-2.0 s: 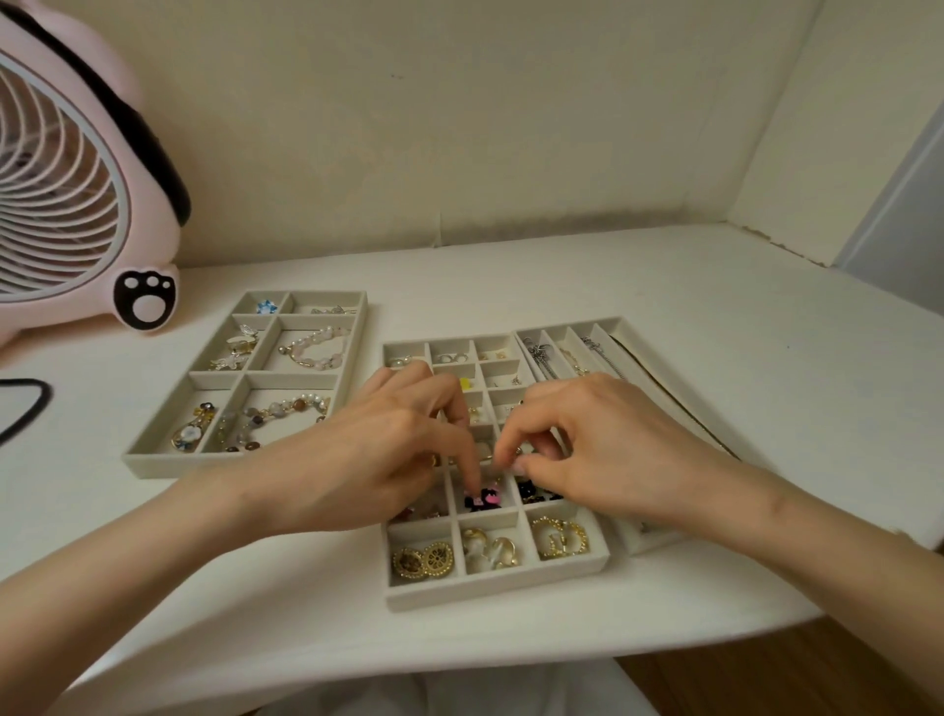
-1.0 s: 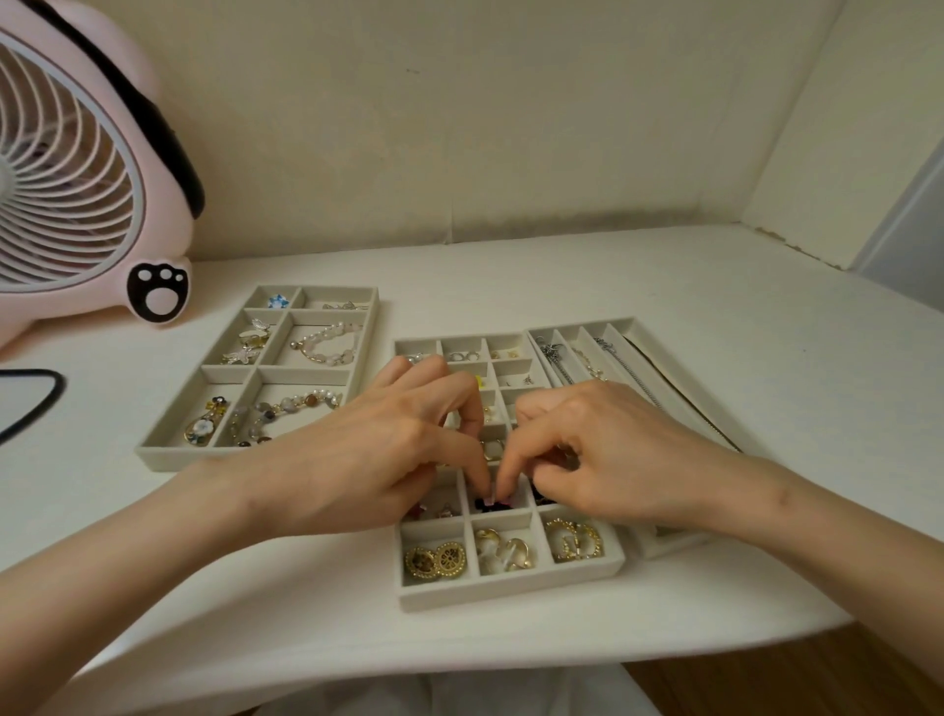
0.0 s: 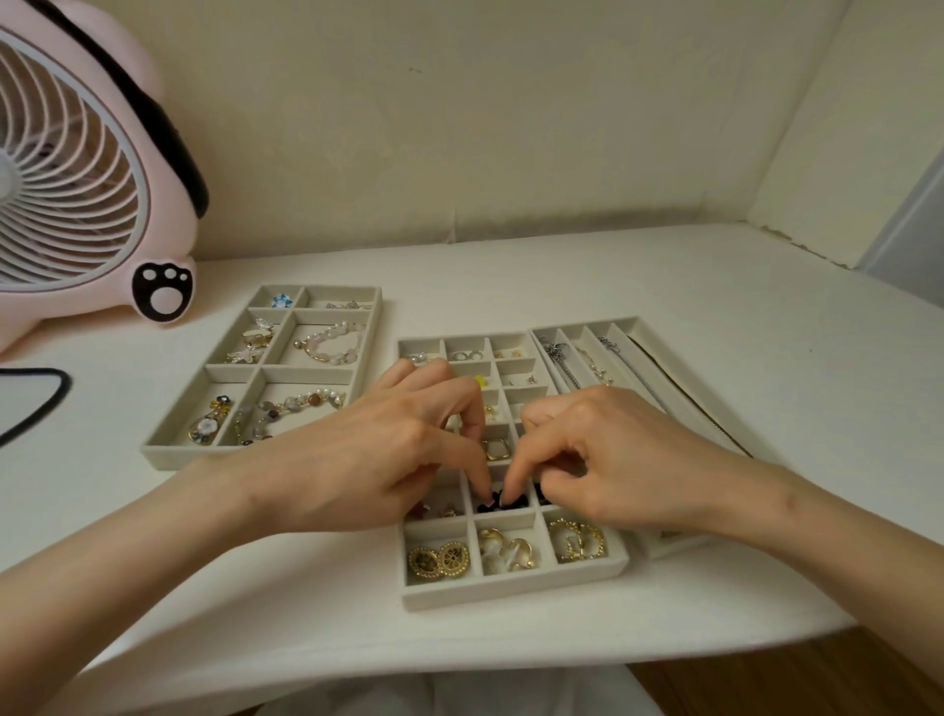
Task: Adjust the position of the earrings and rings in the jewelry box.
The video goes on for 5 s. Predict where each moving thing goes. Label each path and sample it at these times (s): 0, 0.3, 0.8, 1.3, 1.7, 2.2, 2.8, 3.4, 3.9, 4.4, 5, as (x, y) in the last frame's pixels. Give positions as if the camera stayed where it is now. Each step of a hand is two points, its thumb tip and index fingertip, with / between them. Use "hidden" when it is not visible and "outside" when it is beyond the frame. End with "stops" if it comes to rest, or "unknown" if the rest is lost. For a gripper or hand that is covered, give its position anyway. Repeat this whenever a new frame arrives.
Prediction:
pink star earring: (448, 511) (448, 511) (448, 511) (448, 511) (448, 511) (448, 511) (448, 511) (449, 509) (453, 499) (449, 434) (435, 407)
left hand: (431, 460)/(491, 498) (429, 459)/(491, 494) (418, 453)/(487, 490) (433, 467)/(500, 505) (436, 466)/(493, 502) (433, 453)/(502, 489) (427, 488)/(428, 481) (427, 463)/(432, 464) (429, 458)/(427, 458) (464, 447)/(431, 443) (440, 402)/(431, 417)
right hand: (536, 472)/(489, 501) (530, 482)/(479, 509) (536, 480)/(482, 507) (550, 450)/(506, 481) (544, 455)/(500, 487) (538, 462)/(504, 494) (439, 516)/(438, 511) (425, 492)/(426, 502) (422, 474)/(445, 487) (435, 410)/(442, 441) (431, 411)/(440, 403)

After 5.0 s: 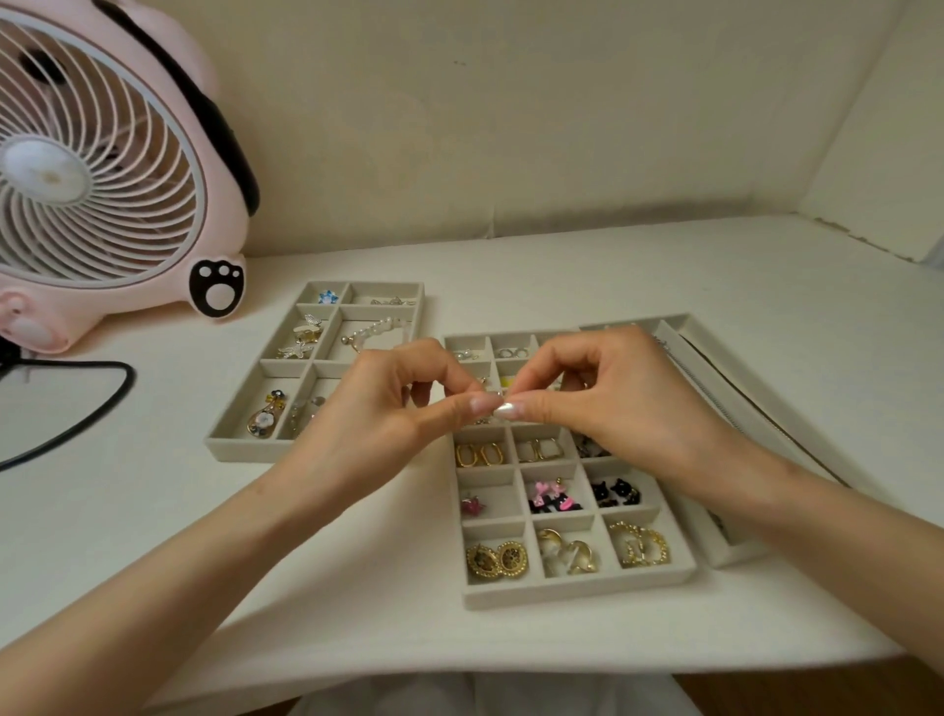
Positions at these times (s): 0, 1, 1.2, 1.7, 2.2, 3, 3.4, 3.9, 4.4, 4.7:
beige small-grid earring tray: (546, 446) (546, 446) (546, 446) (546, 446) (542, 447) (539, 388) stops
pink star earring: (497, 406) (488, 502) (488, 504) (488, 504) hidden hidden hidden hidden hidden hidden
oval gold-backed cameo earring: (512, 558) (512, 558) (512, 558) hidden hidden (492, 442) (506, 393) (514, 373) stops
oval gold-backed cameo earring: (484, 561) (484, 561) (484, 561) (484, 561) (484, 561) hidden hidden hidden (495, 381) (489, 382)
left hand: (502, 401)/(491, 416) (460, 371)/(463, 379) (459, 376)/(464, 381) (476, 492)/(469, 483) (502, 618)/(493, 516) (513, 476)/(475, 457) (496, 435)/(490, 423) (501, 401)/(488, 394) (505, 376)/(497, 374) (498, 393)/(496, 382)
right hand: (491, 409)/(500, 401) (472, 500)/(480, 488) (483, 496)/(484, 480) (476, 567)/(474, 545) (493, 539)/(484, 538) (496, 437)/(496, 450) (517, 381)/(512, 394) (520, 368)/(516, 373) (503, 371)/(502, 366) (507, 370)/(506, 366)

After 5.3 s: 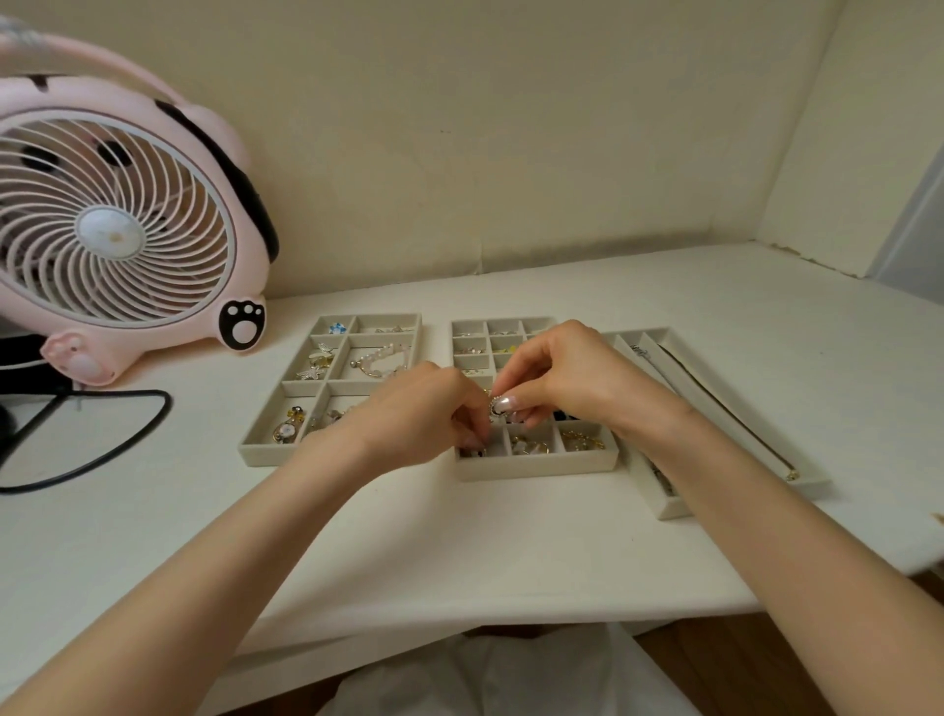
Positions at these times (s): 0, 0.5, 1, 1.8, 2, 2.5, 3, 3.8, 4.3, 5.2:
oval gold-backed cameo earring: (500, 409) (509, 412) (491, 446) stops
oval gold-backed cameo earring: (472, 447) (470, 450) (472, 448) (473, 450) (472, 450) hidden hidden hidden hidden (493, 431)
left hand: (477, 437)/(493, 439) (486, 424)/(493, 413) (457, 378)/(452, 380) (490, 436)/(495, 428) (488, 431)/(496, 426) (513, 419)/(517, 417) (495, 417)/(533, 427) (513, 411)/(534, 415) (529, 410)/(574, 428) (527, 473)/(516, 369)
right hand: (499, 407)/(495, 400) (511, 404)/(506, 401) (479, 440)/(471, 431) (531, 442)/(528, 432) (538, 436)/(530, 434) (549, 404)/(531, 405) (562, 412)/(526, 435) (587, 385)/(566, 402) (606, 409)/(564, 429) (687, 559)/(600, 380)

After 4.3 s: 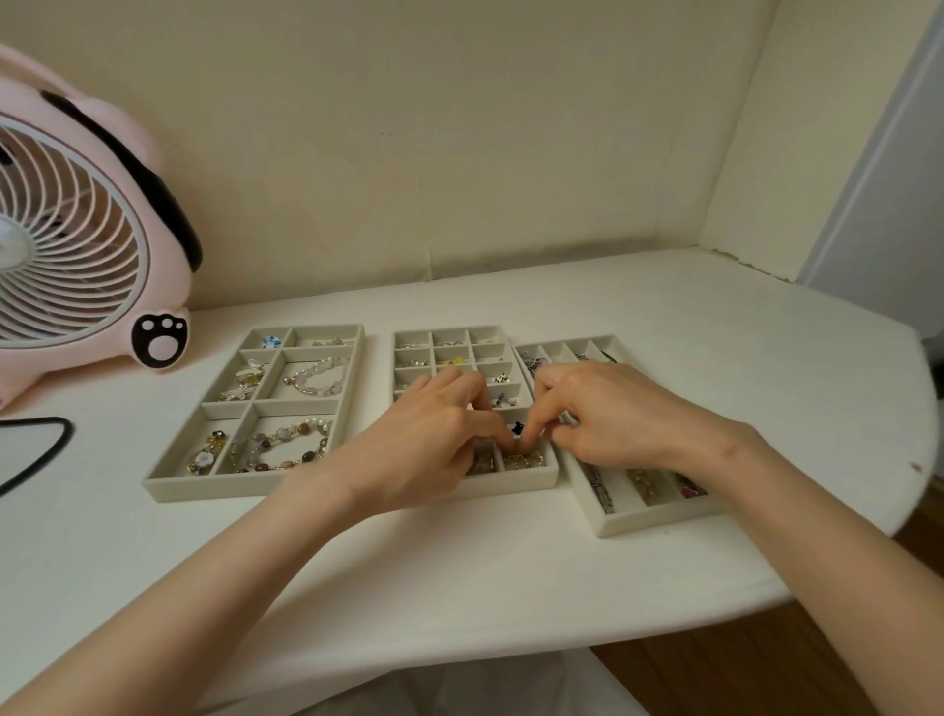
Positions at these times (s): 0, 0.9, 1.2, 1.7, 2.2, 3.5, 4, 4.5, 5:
beige small-grid earring tray: (463, 406) (463, 406) (463, 405) (470, 395) (477, 389) stops
beige long-slot necklace tray: (621, 422) (619, 423) (604, 410) (595, 387) (602, 366) stops
silver rhinestone hair clip: (327, 343) (327, 343) (327, 343) (327, 343) (327, 343) (327, 343) (367, 358) stops
left hand: (465, 429)/(516, 444) (462, 497)/(455, 384) (475, 496)/(467, 375) (484, 476)/(474, 358) (359, 348)/(336, 312) (283, 376)/(293, 383) (335, 366)/(331, 361) (336, 364)/(331, 357) (311, 346)/(322, 346)
right hand: (547, 423)/(505, 445) (626, 578)/(539, 394) (601, 542)/(530, 387) (580, 493)/(516, 358) (433, 420)/(414, 345) (408, 386)/(392, 394) (400, 354)/(393, 353) (397, 348)/(390, 351) (387, 358)/(378, 364)

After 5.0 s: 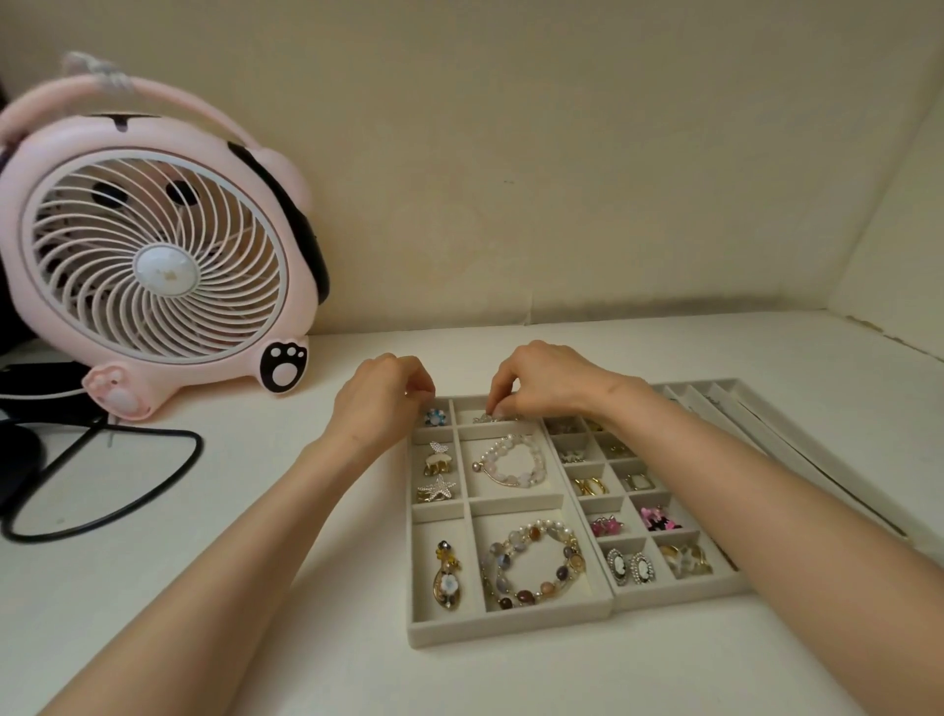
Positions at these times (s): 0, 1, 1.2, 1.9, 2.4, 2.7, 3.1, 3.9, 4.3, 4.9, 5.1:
beige six-compartment jewelry tray: (496, 500) (496, 500) (496, 500) (496, 500) (496, 500) (496, 500) (496, 500) (496, 500) (496, 500) (488, 480) (473, 430)
beige small-grid earring tray: (637, 484) (637, 484) (637, 484) (637, 484) (637, 484) (637, 484) (637, 484) (637, 484) (637, 484) (652, 481) (616, 426)
beige long-slot necklace tray: (767, 462) (767, 462) (767, 462) (767, 462) (767, 462) (767, 462) (767, 462) (767, 462) (767, 462) (780, 469) (738, 423)
silver rhinestone hair clip: (493, 416) (480, 383) (500, 400) (518, 427) stops
left hand: (420, 388)/(430, 388) (481, 386)/(478, 380) (493, 398)/(491, 389) (491, 392)/(502, 391) (446, 448)/(498, 464) (443, 453)/(497, 467) (480, 518)/(534, 563) (438, 433)/(481, 436) (400, 446)/(392, 446) (413, 468)/(407, 451) (398, 424)/(391, 416)
right hand: (494, 409)/(483, 414) (477, 377)/(477, 369) (509, 398)/(504, 390) (528, 424)/(504, 443) (554, 439)/(516, 472) (550, 435)/(515, 470) (583, 482)/(534, 521) (573, 472)/(532, 499) (711, 404)/(696, 384) (824, 438)/(806, 434) (778, 397)/(766, 396)

